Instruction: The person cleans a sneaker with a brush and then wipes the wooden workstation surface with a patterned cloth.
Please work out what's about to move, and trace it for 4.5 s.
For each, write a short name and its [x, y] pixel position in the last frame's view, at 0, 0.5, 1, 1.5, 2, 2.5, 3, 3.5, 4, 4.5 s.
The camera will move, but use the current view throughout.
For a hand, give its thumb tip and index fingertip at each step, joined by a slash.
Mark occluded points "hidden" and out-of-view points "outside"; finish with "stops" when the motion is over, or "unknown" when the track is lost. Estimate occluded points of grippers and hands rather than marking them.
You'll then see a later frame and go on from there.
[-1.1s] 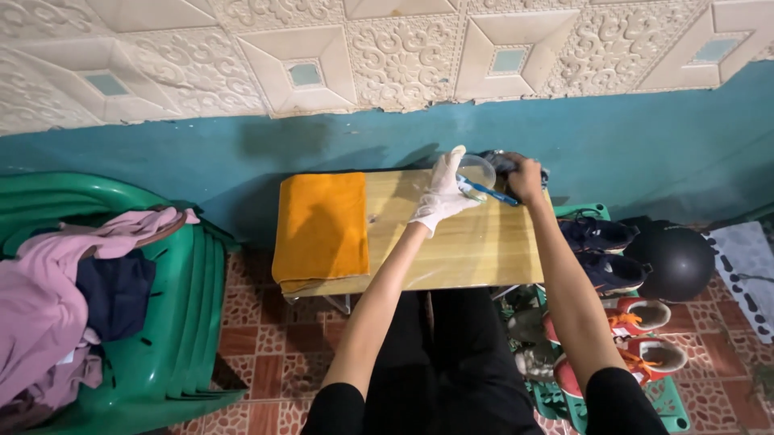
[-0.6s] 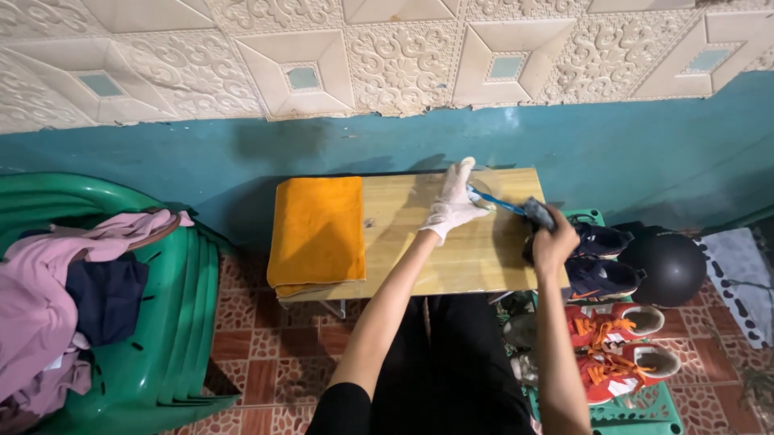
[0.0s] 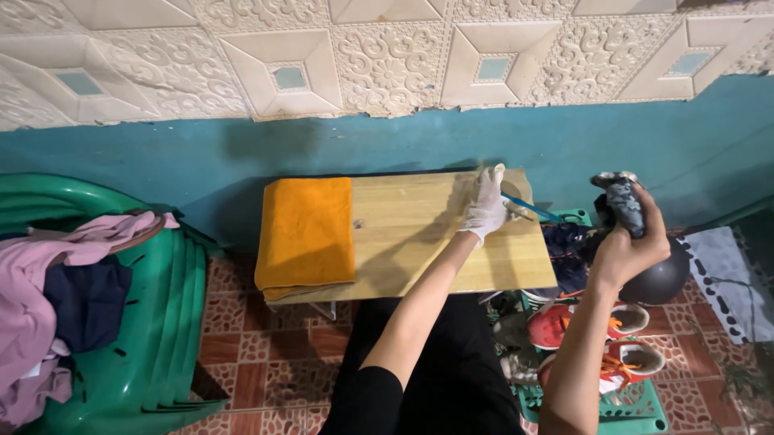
dark floral patterned cloth: [622, 203] [465, 221] [412, 224] [352, 211] [389, 214] [320, 193] [334, 189] [412, 218] [409, 173] [345, 240]
folded orange towel: [307, 233] [307, 233] [293, 235] [299, 231] [281, 233] [276, 238] [279, 237] [283, 238] [284, 238] [273, 241]
left hand: [524, 213]/[503, 164] [412, 215]/[391, 180] [341, 220]/[336, 221] [296, 222]/[294, 225] [339, 234]/[317, 208] [340, 235]/[309, 213] [334, 230]/[307, 213] [353, 215]/[334, 188] [338, 213]/[325, 188] [293, 209]/[280, 194]
right hand: [629, 219]/[631, 187] [472, 217]/[467, 193] [414, 223]/[399, 207] [362, 208]/[338, 193] [388, 232]/[374, 217] [330, 210]/[315, 190] [338, 198]/[321, 183] [404, 232]/[393, 216] [419, 182]/[403, 164] [336, 263]/[318, 256]

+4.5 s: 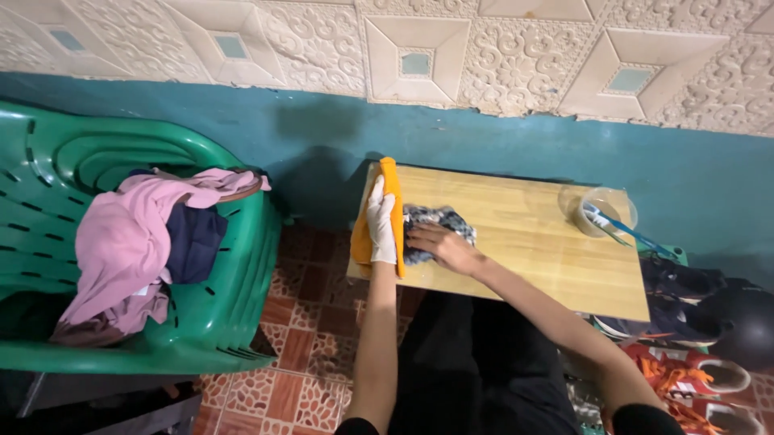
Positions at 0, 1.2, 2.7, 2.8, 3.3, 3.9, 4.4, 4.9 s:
dark floral patterned cloth: [435, 230] [472, 210] [455, 211] [459, 215] [485, 198] [450, 196] [404, 144] [403, 199]
folded orange towel: [377, 217] [383, 218] [401, 243] stops
left hand: [386, 192]/[375, 176] [440, 209]/[424, 180] [424, 180]/[415, 176] [439, 179]/[428, 176] [456, 177]/[440, 188] [427, 180]/[406, 174] [400, 154]/[377, 143] [383, 194]/[374, 190]
right hand: [424, 251]/[405, 241] [467, 232]/[454, 211] [478, 216]/[474, 186] [477, 215]/[471, 194] [500, 179]/[501, 186] [496, 179]/[495, 178] [450, 169]/[451, 164] [422, 210]/[426, 208]

